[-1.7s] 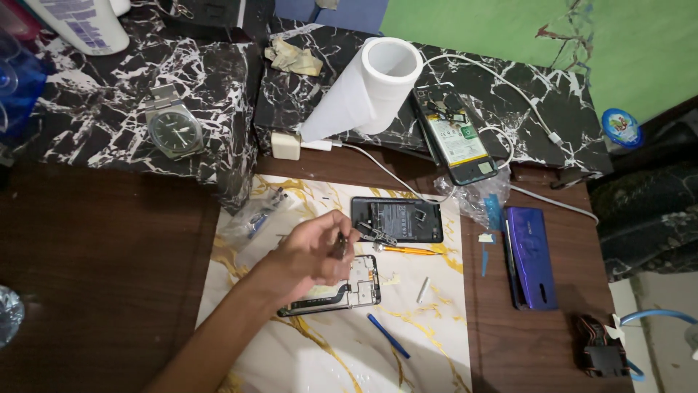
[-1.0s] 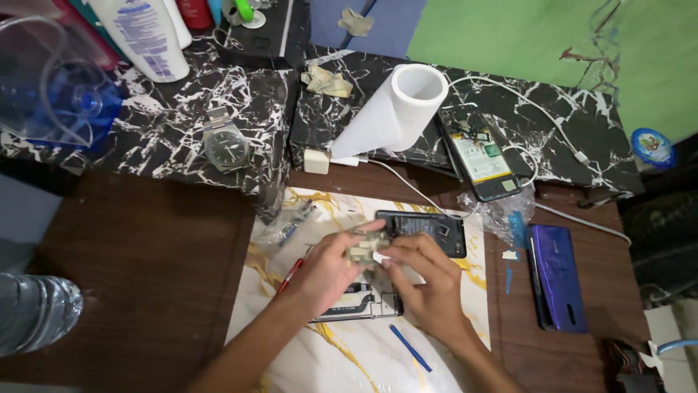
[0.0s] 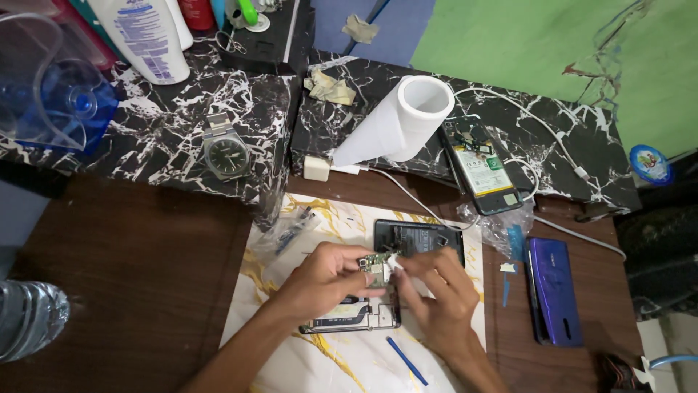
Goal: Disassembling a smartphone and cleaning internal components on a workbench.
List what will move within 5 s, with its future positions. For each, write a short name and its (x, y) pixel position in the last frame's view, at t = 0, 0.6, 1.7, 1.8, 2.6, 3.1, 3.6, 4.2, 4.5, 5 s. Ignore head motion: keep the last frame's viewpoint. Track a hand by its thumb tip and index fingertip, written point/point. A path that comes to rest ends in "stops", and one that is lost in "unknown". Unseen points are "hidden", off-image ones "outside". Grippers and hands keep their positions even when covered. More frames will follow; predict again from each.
green phone circuit board: (376, 269) (375, 275) (383, 276) (383, 275) (375, 269) (371, 267) (375, 255) (378, 254) (377, 256) (378, 260)
small white tissue wad: (394, 263) (387, 270) (421, 263) (419, 264) (393, 269) (388, 275) (383, 270) (386, 275) (381, 276) (383, 271)
left hand: (372, 276)/(391, 264) (374, 287)/(390, 279) (369, 283)/(387, 266) (368, 283)/(386, 266) (366, 278)/(385, 251) (385, 290)/(390, 268) (380, 275)/(382, 268) (380, 279)/(381, 267) (376, 279)/(382, 266) (367, 275)/(387, 235)
right hand: (394, 275)/(397, 265) (390, 278)/(393, 267) (427, 272)/(424, 257) (424, 276)/(422, 260) (404, 281)/(398, 268) (403, 284)/(394, 273) (403, 279)/(392, 273) (399, 288)/(401, 270) (393, 285)/(391, 269) (392, 279)/(392, 261)

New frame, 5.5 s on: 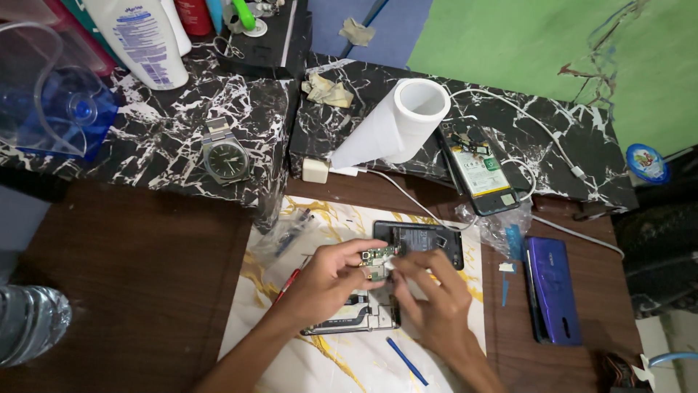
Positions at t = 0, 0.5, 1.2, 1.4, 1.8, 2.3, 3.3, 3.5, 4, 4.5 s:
small white tissue wad: (389, 264) (379, 276) (405, 266) (414, 264) (417, 268) (413, 268) (387, 278) (379, 280) (394, 270) (380, 278)
right hand: (395, 276)/(395, 262) (386, 285)/(387, 272) (402, 280)/(407, 272) (420, 271)/(421, 258) (418, 274)/(418, 260) (415, 276)/(416, 261) (389, 291)/(389, 277) (390, 288)/(388, 277) (391, 290)/(391, 277) (384, 293)/(387, 283)

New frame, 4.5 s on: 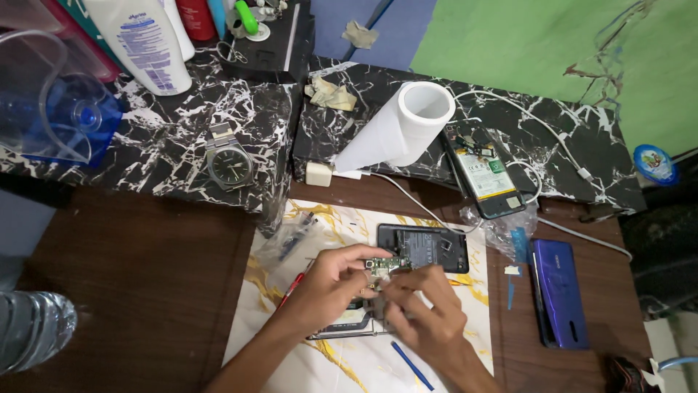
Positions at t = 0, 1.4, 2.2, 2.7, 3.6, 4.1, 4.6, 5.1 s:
green phone circuit board: (384, 270) (379, 271) (374, 259) (387, 278) (410, 274) (399, 270) stops
small white tissue wad: (383, 281) (393, 278) (445, 235) (470, 236) stops
purple-blue phone back cover: (560, 294) (560, 294) (560, 294) (560, 294) (560, 294) (560, 294) (578, 298) (580, 330)
left hand: (366, 279)/(393, 259) (364, 276)/(388, 257) (357, 265)/(379, 246) (378, 271)/(391, 262) (403, 272)/(399, 254) (511, 313)/(504, 301) (549, 352)/(545, 327) (519, 307)/(518, 301)
right hand: (387, 296)/(391, 286) (402, 292)/(403, 280) (451, 250)/(450, 243) (430, 272)/(426, 260) (445, 284)/(442, 264) (523, 308)/(533, 289) (544, 320)/(596, 298) (513, 341)/(563, 314)

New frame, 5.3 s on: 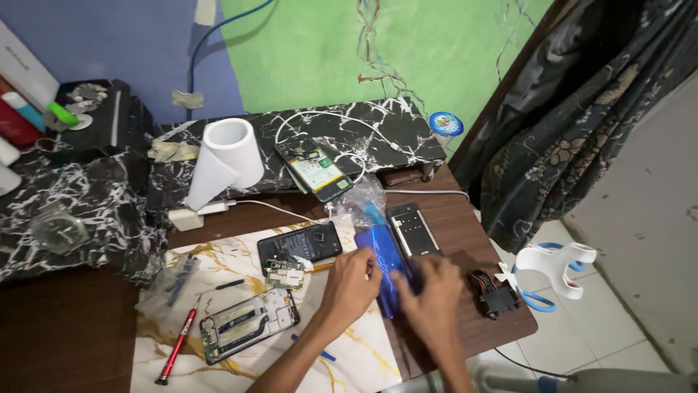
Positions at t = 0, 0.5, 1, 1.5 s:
purple-blue phone back cover: (385, 265) (374, 276) (332, 281) (332, 281)
black smartphone with blue edges: (416, 235) (415, 232) (427, 229) (281, 313)
left hand: (375, 264)/(373, 262) (380, 285)/(381, 273) (348, 269)/(358, 266) (279, 285)/(311, 279)
right hand: (394, 282)/(416, 256) (410, 265)/(442, 240) (438, 247)/(447, 244) (315, 307)/(296, 293)

